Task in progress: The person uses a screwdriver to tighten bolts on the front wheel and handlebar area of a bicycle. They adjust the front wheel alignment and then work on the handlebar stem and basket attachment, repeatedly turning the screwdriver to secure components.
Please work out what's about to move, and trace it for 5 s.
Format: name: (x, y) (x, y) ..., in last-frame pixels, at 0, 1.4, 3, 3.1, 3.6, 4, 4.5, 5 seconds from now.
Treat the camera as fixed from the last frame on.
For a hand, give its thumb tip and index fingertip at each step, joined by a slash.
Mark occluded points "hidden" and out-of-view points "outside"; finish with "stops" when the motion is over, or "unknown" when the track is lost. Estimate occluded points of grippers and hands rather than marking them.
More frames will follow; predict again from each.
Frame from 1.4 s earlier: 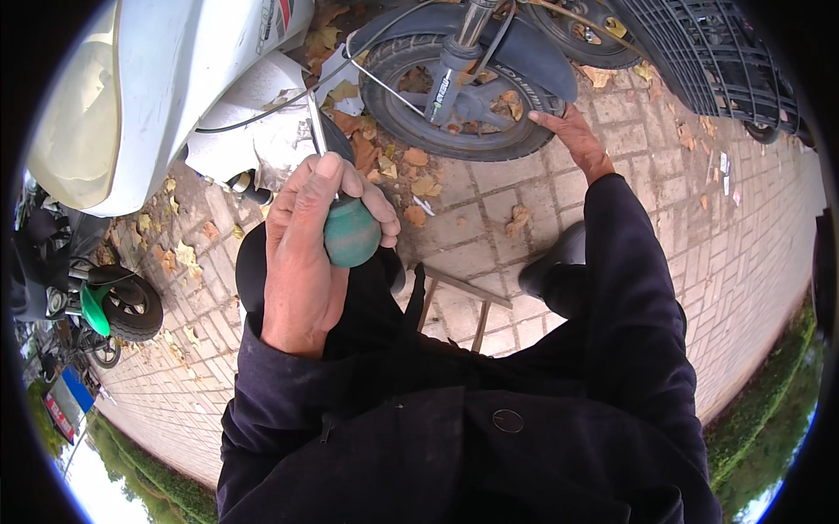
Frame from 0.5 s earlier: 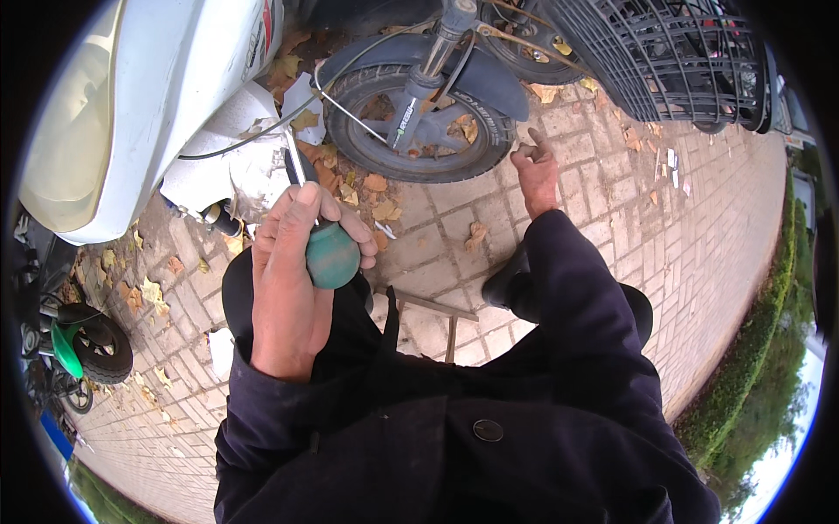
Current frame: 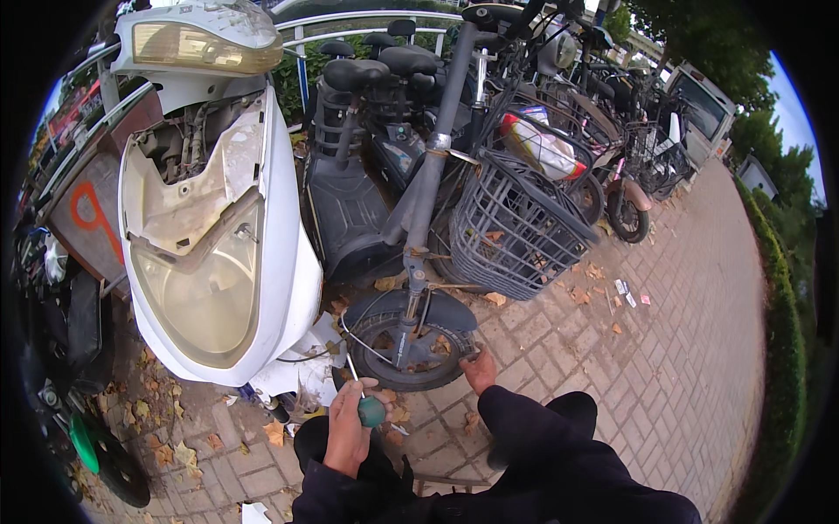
screwdriver with round green handle: (367, 401) (398, 398) (358, 400) (364, 401) (393, 385) (434, 427) (426, 438) (434, 435)
left hand: (358, 383)/(375, 386) (391, 380)/(405, 383) (351, 378)/(365, 374) (358, 379)/(370, 374) (394, 366)/(400, 365) (430, 410)/(437, 414) (426, 425)/(430, 427) (435, 421)/(438, 427)
right hand: (463, 362)/(477, 344) (474, 339)/(465, 330) (537, 342)/(527, 335) (542, 336)/(533, 335) (555, 332)/(544, 330) (533, 363)/(527, 363) (479, 404)/(475, 405) (477, 402)/(473, 403)

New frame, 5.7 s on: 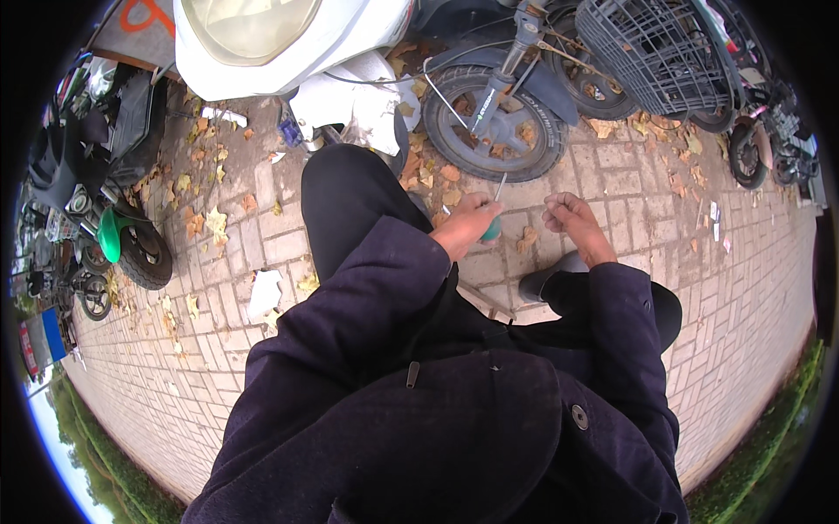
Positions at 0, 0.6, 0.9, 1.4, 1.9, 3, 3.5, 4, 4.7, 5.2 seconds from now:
screwdriver with round green handle: (493, 220) (495, 220) (495, 219) (499, 221) (495, 222) (474, 229) (477, 230) (495, 223) (508, 187) (502, 172)
left hand: (502, 202)/(499, 213) (505, 204)/(502, 214) (505, 205)/(503, 213) (510, 206)/(506, 216) (505, 208)/(502, 216) (480, 212)/(482, 219) (483, 212)/(486, 219) (500, 202)/(500, 213) (508, 170)/(514, 172) (517, 184)/(514, 162)
right hand: (551, 203)/(545, 203) (549, 202)/(542, 202) (548, 202)/(542, 202) (543, 207)/(537, 206) (540, 208)/(536, 209) (531, 147)/(546, 138) (531, 152)/(546, 139) (546, 163)/(558, 160) (579, 176)/(572, 168) (523, 174)/(512, 175)

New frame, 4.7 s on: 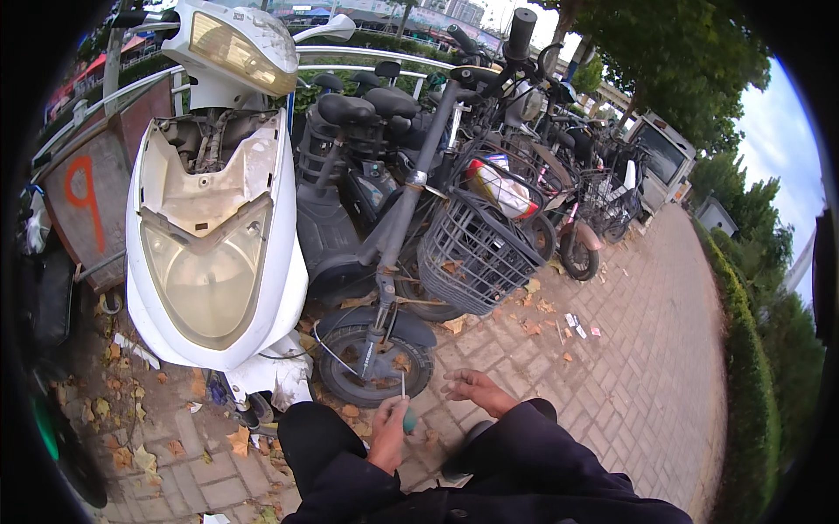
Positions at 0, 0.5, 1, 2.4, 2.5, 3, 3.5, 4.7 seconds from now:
screwdriver with round green handle: (408, 413) (400, 404) (404, 371) (411, 331) (409, 331) (386, 315) (409, 325) (437, 328)
left hand: (404, 401)/(407, 400) (413, 408)/(405, 394) (417, 375)/(409, 366) (413, 327)/(415, 325) (410, 326)/(412, 324) (382, 316)/(384, 303) (409, 332)/(408, 317) (445, 338)/(426, 320)
right hand: (452, 384)/(445, 379) (415, 401)/(406, 403) (511, 333)/(499, 313) (502, 10)/(522, 26) (499, 21)/(514, 19) (414, 326)/(423, 301) (410, 347)/(421, 314) (442, 352)/(451, 320)

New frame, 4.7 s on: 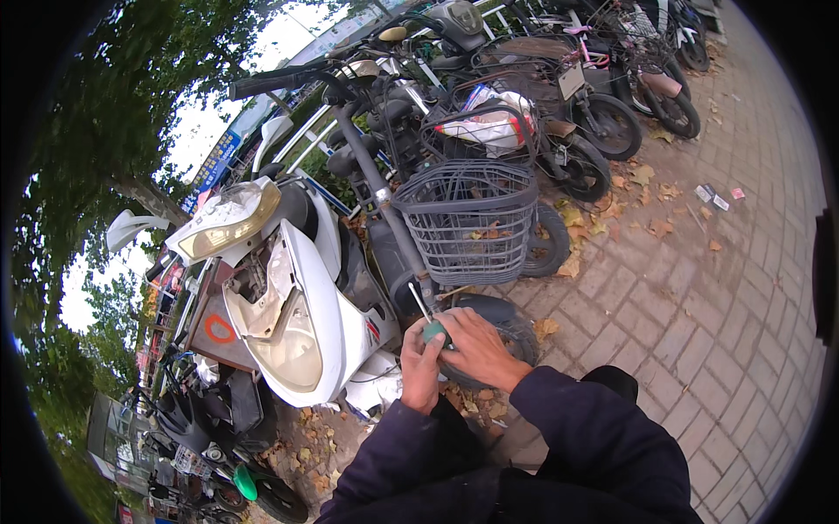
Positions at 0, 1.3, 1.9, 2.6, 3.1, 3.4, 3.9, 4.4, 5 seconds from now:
screwdriver with round green handle: (431, 327) (382, 138) (379, 126) (385, 117) stops
left hand: (439, 335)/(431, 320) (443, 310)/(451, 306) stops
right hand: (444, 348)/(441, 316) (366, 142)/(377, 134) (365, 131)/(379, 125) (376, 139)/(397, 113) (378, 138)/(397, 118) (376, 138)/(393, 117) (380, 135)/(398, 116) (378, 137)/(391, 122) (374, 136)/(390, 120)

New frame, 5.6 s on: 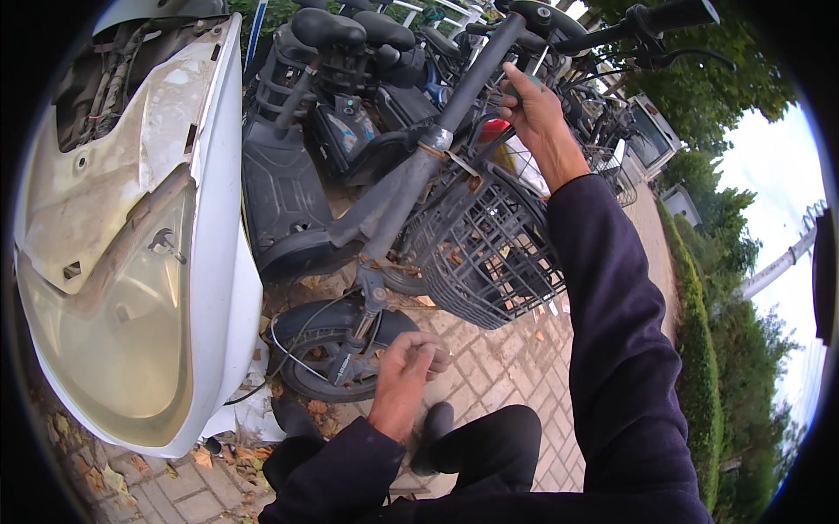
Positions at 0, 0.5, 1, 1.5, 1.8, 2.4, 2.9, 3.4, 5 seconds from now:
left hand: (429, 347)/(437, 342) (431, 347)/(438, 341) (429, 346)/(437, 340) (424, 321)/(427, 310) (484, 144)/(462, 127) (514, 70)/(509, 81) (516, 73)/(507, 84) (514, 66)/(509, 81) (509, 62)/(506, 81)
right hand: (507, 68)/(508, 79) (507, 77)/(506, 81) (493, 76)/(508, 82) (499, 80)/(502, 81) (492, 83)/(506, 80) (550, 165)/(580, 108) (566, 320)/(575, 306) (539, 364)/(540, 360) (534, 364)/(533, 363)

